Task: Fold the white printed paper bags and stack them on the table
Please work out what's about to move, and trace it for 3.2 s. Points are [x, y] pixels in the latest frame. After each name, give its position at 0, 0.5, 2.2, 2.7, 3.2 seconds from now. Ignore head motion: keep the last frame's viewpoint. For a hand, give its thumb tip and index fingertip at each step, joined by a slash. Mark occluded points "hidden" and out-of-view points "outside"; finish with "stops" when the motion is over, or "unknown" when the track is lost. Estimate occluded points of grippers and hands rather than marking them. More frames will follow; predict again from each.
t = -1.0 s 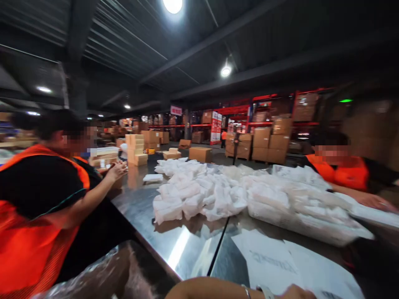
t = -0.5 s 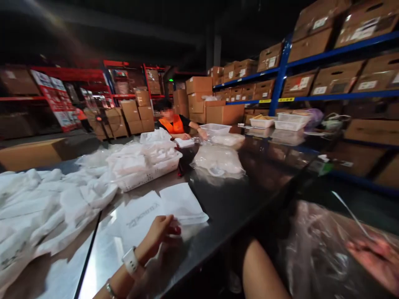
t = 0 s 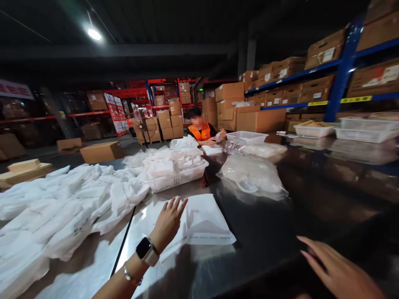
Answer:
white printed paper bag: [206, 219] [213, 224] [213, 210] [214, 208] [221, 208]
left hand: [177, 218]/[186, 200] [200, 238]/[210, 228] [196, 204]/[195, 218] [196, 201]/[195, 211] [214, 203]/[216, 192]

